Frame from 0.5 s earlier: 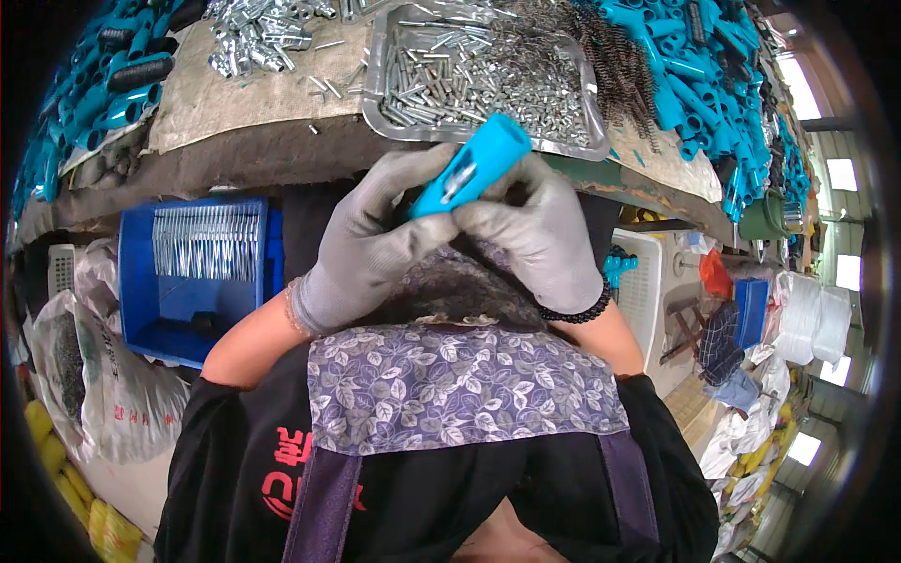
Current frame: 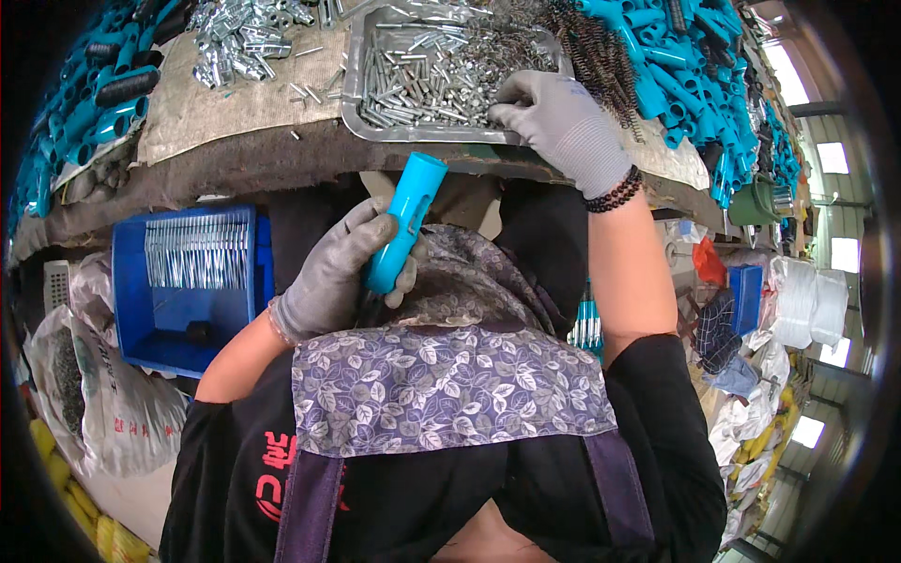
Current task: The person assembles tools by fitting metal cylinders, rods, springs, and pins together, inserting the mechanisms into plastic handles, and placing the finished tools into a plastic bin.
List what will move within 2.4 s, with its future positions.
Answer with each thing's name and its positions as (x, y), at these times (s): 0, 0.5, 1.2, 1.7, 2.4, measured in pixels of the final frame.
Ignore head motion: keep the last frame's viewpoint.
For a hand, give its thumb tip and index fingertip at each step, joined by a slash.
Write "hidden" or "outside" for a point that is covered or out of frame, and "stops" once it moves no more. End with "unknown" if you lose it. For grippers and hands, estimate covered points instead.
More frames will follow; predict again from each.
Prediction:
teal plastic handle with metal cylinder: (403, 228) (384, 173) (395, 200) (333, 132) (348, 258)
left hand: (383, 211)/(419, 213) (326, 138)/(423, 137) (342, 164)/(428, 228) (290, 126)/(375, 122) (326, 266)/(384, 250)
right hand: (498, 106)/(505, 106) (476, 141)/(465, 128) (417, 215)/(433, 171) (352, 244)/(355, 272) (339, 266)/(320, 218)

